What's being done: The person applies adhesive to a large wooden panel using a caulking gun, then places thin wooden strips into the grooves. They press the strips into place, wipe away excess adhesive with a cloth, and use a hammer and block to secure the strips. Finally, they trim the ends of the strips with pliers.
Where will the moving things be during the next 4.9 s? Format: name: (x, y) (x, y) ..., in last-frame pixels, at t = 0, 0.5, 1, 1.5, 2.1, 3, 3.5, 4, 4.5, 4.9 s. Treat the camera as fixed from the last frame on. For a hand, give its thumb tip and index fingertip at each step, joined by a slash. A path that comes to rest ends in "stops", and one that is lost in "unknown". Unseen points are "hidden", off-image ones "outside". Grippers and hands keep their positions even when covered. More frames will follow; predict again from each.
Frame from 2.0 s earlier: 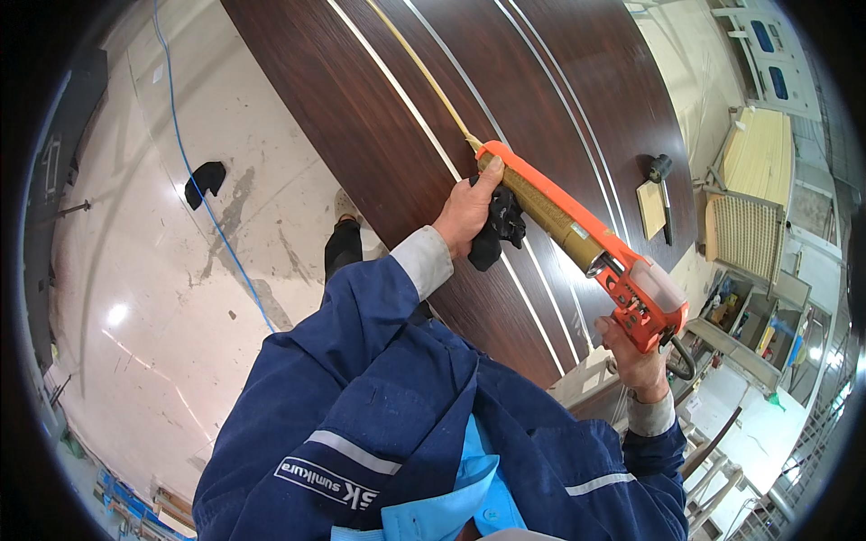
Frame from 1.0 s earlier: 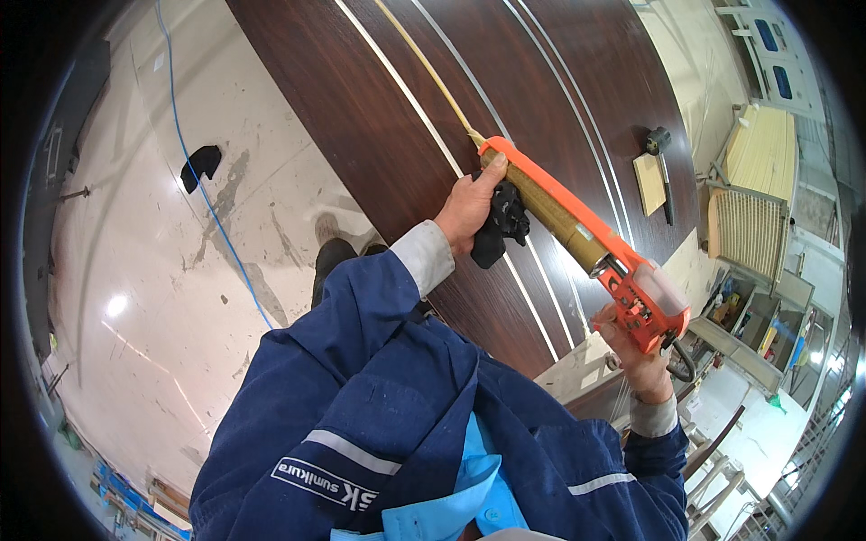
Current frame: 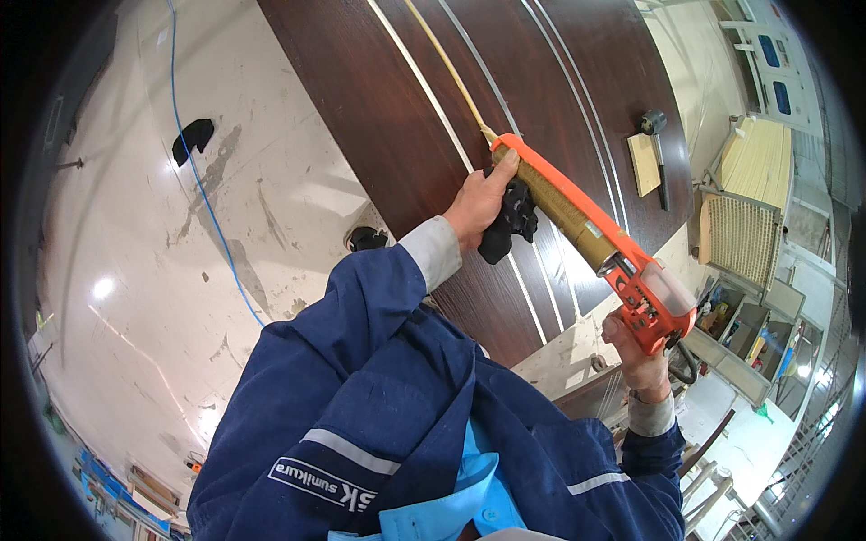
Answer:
orange caulking gun: (598, 241) (607, 265) (608, 278) (607, 305) (611, 325) (610, 348) (611, 364) (612, 374) (614, 380) (616, 384)
black rag: (511, 220) (524, 245) (530, 257) (537, 285) (547, 307) (553, 332) (557, 347) (559, 357) (562, 364) (561, 368)
left hand: (514, 147)/(530, 180) (527, 175)/(541, 201) (534, 192)/(545, 218) (544, 224)/(553, 248) (552, 255)/(562, 273) (558, 285)/(566, 299) (564, 305)/(570, 313) (567, 318)/(572, 323) (571, 325)/(575, 337) (566, 326)/(573, 340)
right hand: (610, 323)/(610, 325) (613, 342)/(615, 340) (613, 351)/(615, 352) (610, 370)/(612, 371) (615, 382)/(616, 384) (616, 395)/(616, 399) (611, 411)/(614, 410) (612, 418)/(612, 420) (612, 423)/(615, 426) (614, 427)/(619, 426)

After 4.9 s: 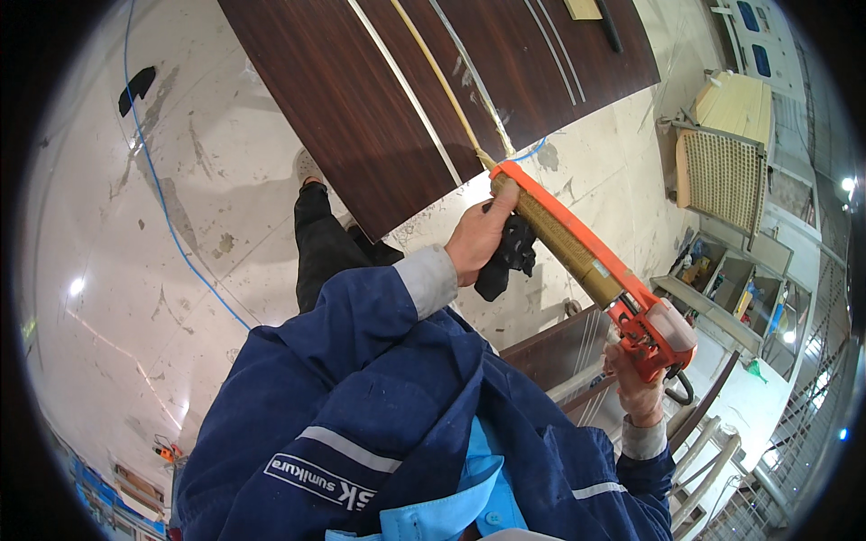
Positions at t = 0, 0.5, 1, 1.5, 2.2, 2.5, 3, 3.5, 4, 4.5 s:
orange caulking gun: (601, 273) (602, 276) (615, 277) (597, 319) (244, 220) (148, 154) (171, 90) (299, 35) (315, 31) (312, 36)
black rag: (510, 253) (478, 209) (486, 205) (493, 206) (169, 138) (109, 149) (113, 143) (256, 38) (285, 15) (285, 14)
left hand: (505, 179)/(524, 214) (471, 207)/(482, 198) (480, 202)/(494, 188) (489, 200)/(509, 202) (159, 130)/(183, 119) (101, 146)/(115, 136) (109, 140)/(116, 137) (254, 34)/(254, 42) (277, 6)/(280, 11) (280, 17)/(279, 17)
right hand: (609, 350)/(616, 348) (617, 356)/(627, 338) (637, 352)/(642, 348) (610, 402)/(620, 383) (283, 338)/(286, 279) (116, 185)/(135, 147) (188, 72)/(195, 76) (331, 36)/(325, 53) (345, 41)/(337, 57) (334, 48)/(339, 70)

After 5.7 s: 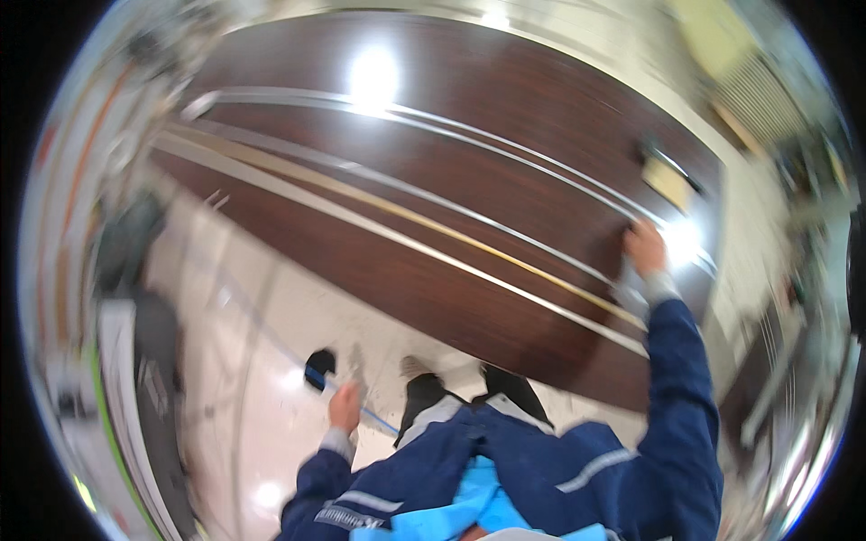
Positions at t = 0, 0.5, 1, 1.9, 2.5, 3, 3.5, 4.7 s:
long thin silver strip: (453, 123) (402, 108) (388, 97) (299, 101) (325, 134) (339, 115) (489, 240) (505, 245)
crumpled white cloth: (200, 104) (200, 104) (200, 104) (200, 104) (209, 90) (415, 27) (515, 41) (515, 41)
left hand: (356, 392)/(356, 387) (439, 276)/(443, 256) (479, 152)/(469, 112) (224, 138)/(226, 142) (217, 89)/(216, 84) (391, 87)/(411, 63) (504, 261)/(520, 254) (587, 277)/(597, 276)
right hand: (628, 235)/(630, 227) (645, 233)/(648, 230) (688, 193)/(685, 182) (706, 253)/(712, 242) (723, 378)/(728, 384) (665, 352)/(680, 342) (630, 363)/(657, 356) (670, 334)/(692, 333)

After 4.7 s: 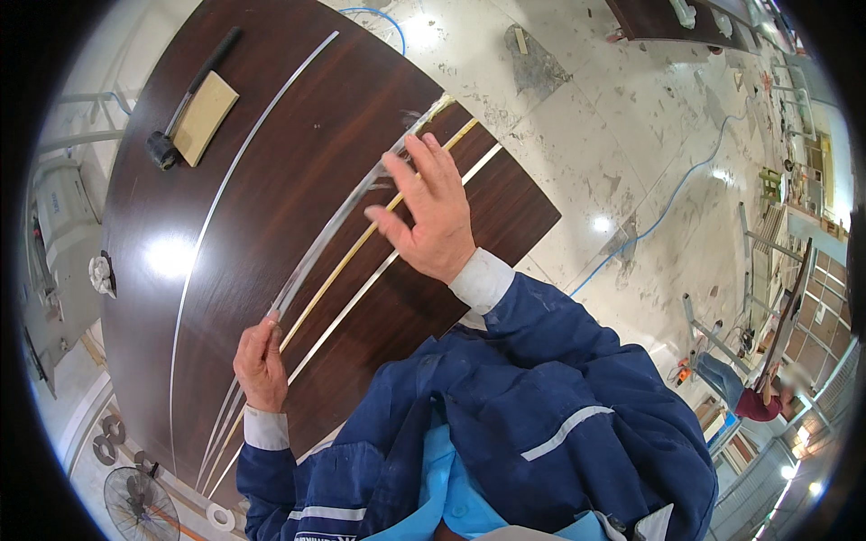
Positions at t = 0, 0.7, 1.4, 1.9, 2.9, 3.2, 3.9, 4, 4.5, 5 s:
long thin silver strip: (269, 325) (324, 297) (322, 294) (322, 296) (325, 302) (328, 276) (333, 272) (333, 273) (333, 276) (306, 314)
left hand: (273, 330)/(274, 315) (324, 308)/(327, 294) (321, 311)/(325, 293) (320, 315)/(325, 298) (329, 305)/(333, 292) (331, 294)/(333, 281) (336, 290)/(336, 273) (337, 290)/(337, 273) (338, 291)/(338, 272) (484, 261)/(427, 208)
right hand: (377, 208)/(392, 160) (409, 212)/(410, 180) (410, 211)/(416, 179) (408, 211)/(416, 180) (460, 152)/(502, 109) (459, 138)/(468, 133) stops

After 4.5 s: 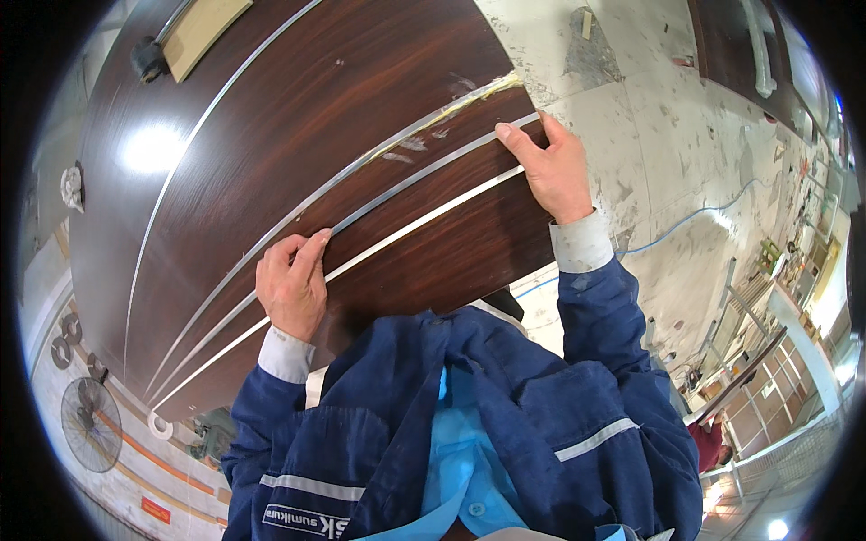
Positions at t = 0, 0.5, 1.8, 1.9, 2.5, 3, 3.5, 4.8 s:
long thin silver strip: (318, 241) (286, 264) (301, 246) (301, 246) (308, 242) (282, 261) (271, 271) (285, 244)
left hand: (319, 252)/(324, 232) (488, 264)/(445, 190) (497, 262)/(445, 182) (497, 261)/(444, 181) (495, 264)/(443, 181) (439, 280)/(377, 214) unknown
right hand: (502, 126)/(512, 117) (507, 123)/(515, 114) (506, 123)/(512, 116) (507, 122)/(513, 115) (516, 172)/(531, 127) (470, 197)/(465, 149) (471, 193)/(470, 146) (418, 203)/(456, 142)

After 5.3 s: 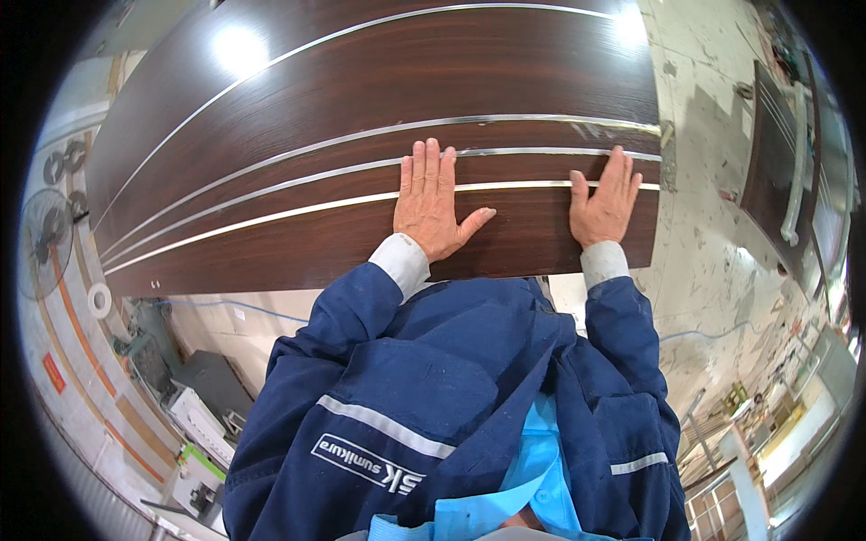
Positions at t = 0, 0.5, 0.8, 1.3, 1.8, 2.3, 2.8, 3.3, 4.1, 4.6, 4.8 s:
long thin silver strip: (345, 169) (277, 188) (281, 187) (284, 193) (222, 228) (241, 206) stops
crumpled white cloth: outside outside outside outside outside outside outside (306, 177) (345, 238) (348, 233) (340, 246)
left hand: (488, 212)/(445, 149) (393, 215)/(346, 166) (396, 215)/(349, 165) (325, 214)/(287, 172) (327, 209)/(287, 167) (238, 37)/(194, 19) outside (309, 173)/(342, 152) (342, 280)/(363, 221) (359, 276)/(356, 235) (347, 248)/(353, 239)
right hand: (572, 174)/(618, 148) (583, 174)/(624, 148) (585, 173)/(626, 147) (595, 171)/(645, 158) (381, 209)/(422, 172) (381, 225)/(431, 196) (370, 223)/(423, 204) (292, 205)/(326, 167) (364, 232)/(368, 203) (373, 177)/(356, 185) (347, 234)/(340, 224)

